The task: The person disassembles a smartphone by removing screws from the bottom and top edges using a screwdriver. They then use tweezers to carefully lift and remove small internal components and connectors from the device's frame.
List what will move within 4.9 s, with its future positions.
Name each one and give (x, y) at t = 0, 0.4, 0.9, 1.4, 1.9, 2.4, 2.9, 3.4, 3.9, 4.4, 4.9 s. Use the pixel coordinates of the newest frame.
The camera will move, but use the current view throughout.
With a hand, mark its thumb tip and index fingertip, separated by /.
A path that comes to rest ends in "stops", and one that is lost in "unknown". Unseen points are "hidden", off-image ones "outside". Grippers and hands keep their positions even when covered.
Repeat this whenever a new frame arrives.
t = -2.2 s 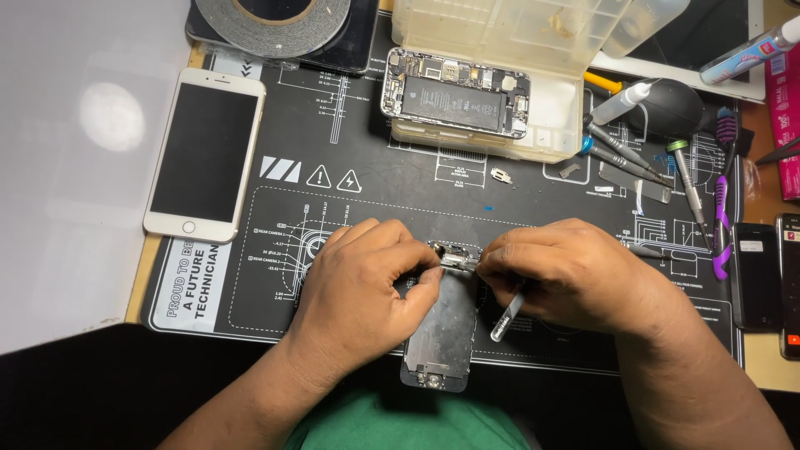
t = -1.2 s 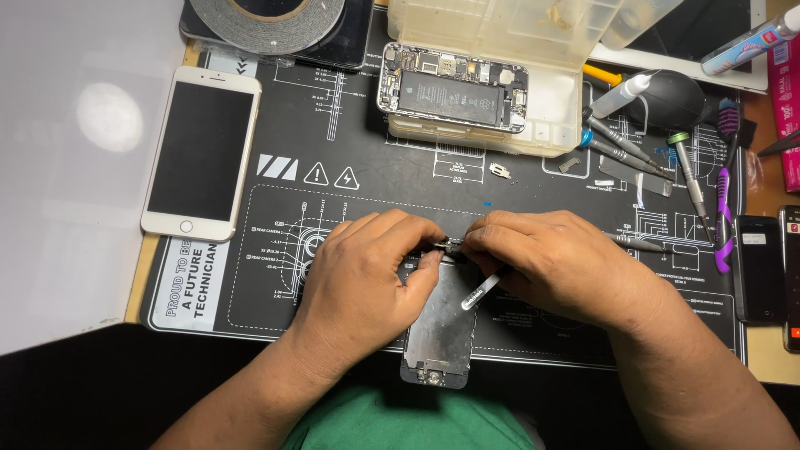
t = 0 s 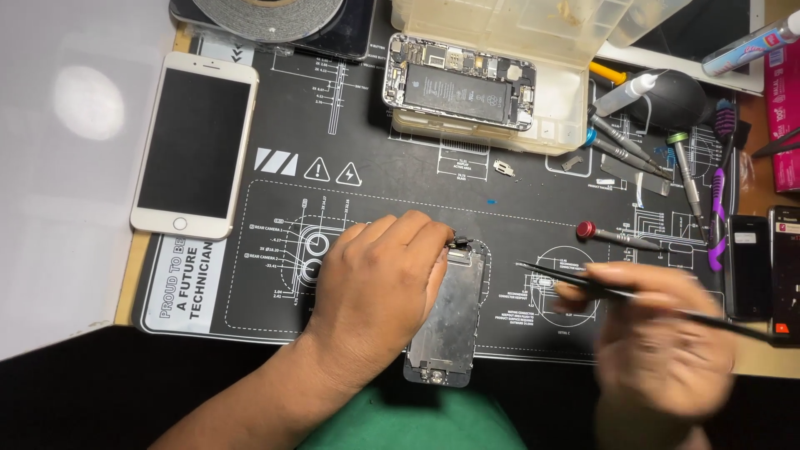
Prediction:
metal tweezers: (644, 300) (532, 298) (524, 299) (521, 297) (521, 295) (523, 295) (523, 298) (530, 288) (533, 287) stops
left hand: (439, 245)/(440, 245) (411, 257)/(431, 268) (412, 256)/(429, 268) (439, 246)/(435, 256) (437, 244)/(442, 226) (440, 242)/(441, 233) (440, 242)/(444, 226) (439, 241)/(445, 226) (439, 241)/(443, 225) (441, 243)/(444, 222) (434, 244)/(442, 228)
right hand: (658, 303)/(609, 279) (501, 287)/(501, 270) (493, 287)/(489, 270) (491, 285)/(488, 269) (493, 284)/(488, 268) (493, 283)/(488, 266) (491, 289)/(489, 271) (496, 283)/(495, 264) (501, 281)/(499, 264) (498, 277)/(494, 264) (500, 275)/(494, 262)

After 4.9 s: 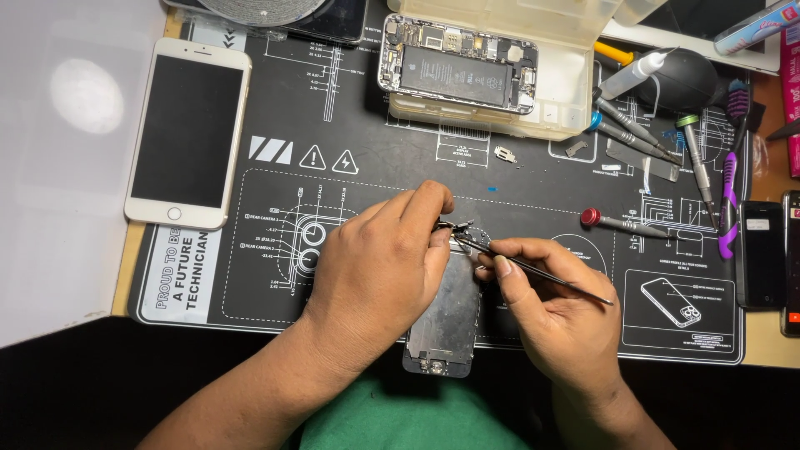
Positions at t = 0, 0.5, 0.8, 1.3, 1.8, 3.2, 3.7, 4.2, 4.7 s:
metal tweezers: (532, 269) (534, 268) (533, 267) (532, 269) (533, 271) (479, 280) (492, 275) (485, 288) (476, 298)
left hand: (432, 232)/(440, 215) (434, 232)/(438, 214) (434, 247)/(444, 218) (438, 252)/(424, 275) (440, 252)/(438, 256) (436, 252)/(433, 255) (433, 252)/(424, 264) stops
right hand: (500, 263)/(494, 250) (500, 261)/(494, 249) (499, 261)/(493, 249) (499, 264)/(493, 249) (498, 265)/(494, 247) (473, 246)/(464, 227) (473, 246)/(465, 219) (477, 254)/(464, 234) (497, 255)/(462, 235)

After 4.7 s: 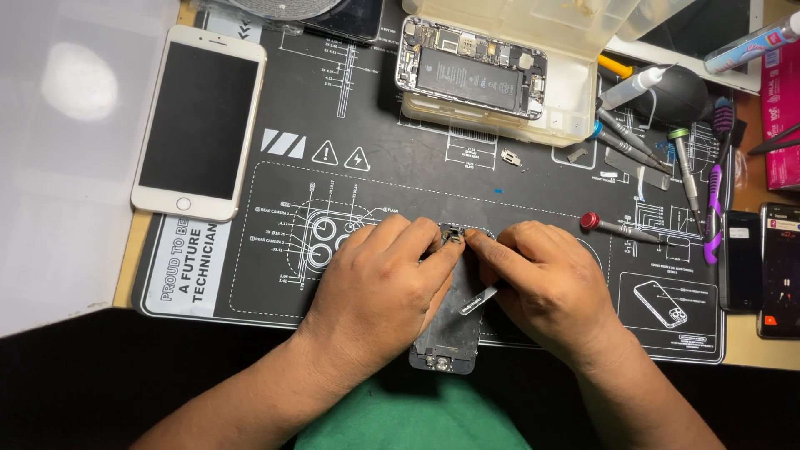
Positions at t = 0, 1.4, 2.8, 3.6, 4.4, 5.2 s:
metal tweezers: (482, 297) (502, 294) (484, 296) (480, 295) (489, 298) (524, 201)
left hand: (445, 247)/(437, 264) (450, 252)/(461, 241) (443, 249)/(459, 237) (439, 248)/(449, 252) (460, 255)/(466, 237) (454, 260)/(462, 242)
right hand: (502, 256)/(471, 235) (481, 250)/(477, 235) (507, 259)/(475, 232) (511, 259)/(473, 232) (502, 264)/(471, 231) (524, 169)/(524, 150)

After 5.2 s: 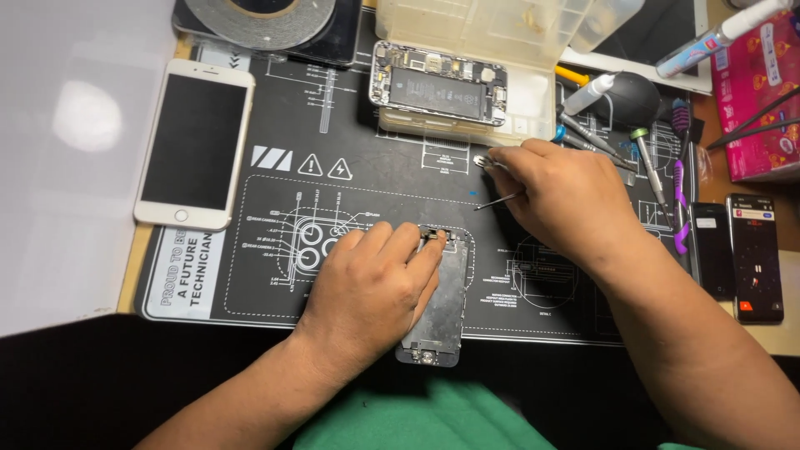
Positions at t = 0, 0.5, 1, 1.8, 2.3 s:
metal tweezers: (499, 201) (510, 205) (452, 286) (452, 302) (475, 303)
small silver metal bracket: (481, 161) hidden hidden (442, 234) (438, 233)
left hand: (433, 257)/(439, 240) (431, 256)/(433, 245) (424, 251)/(422, 258) (433, 248)/(413, 268) (429, 247)/(413, 265)
right hand: (496, 172)/(495, 155) (518, 175)/(518, 174) (471, 239)/(465, 240) (470, 259)/(456, 236) (486, 257)/(459, 246)

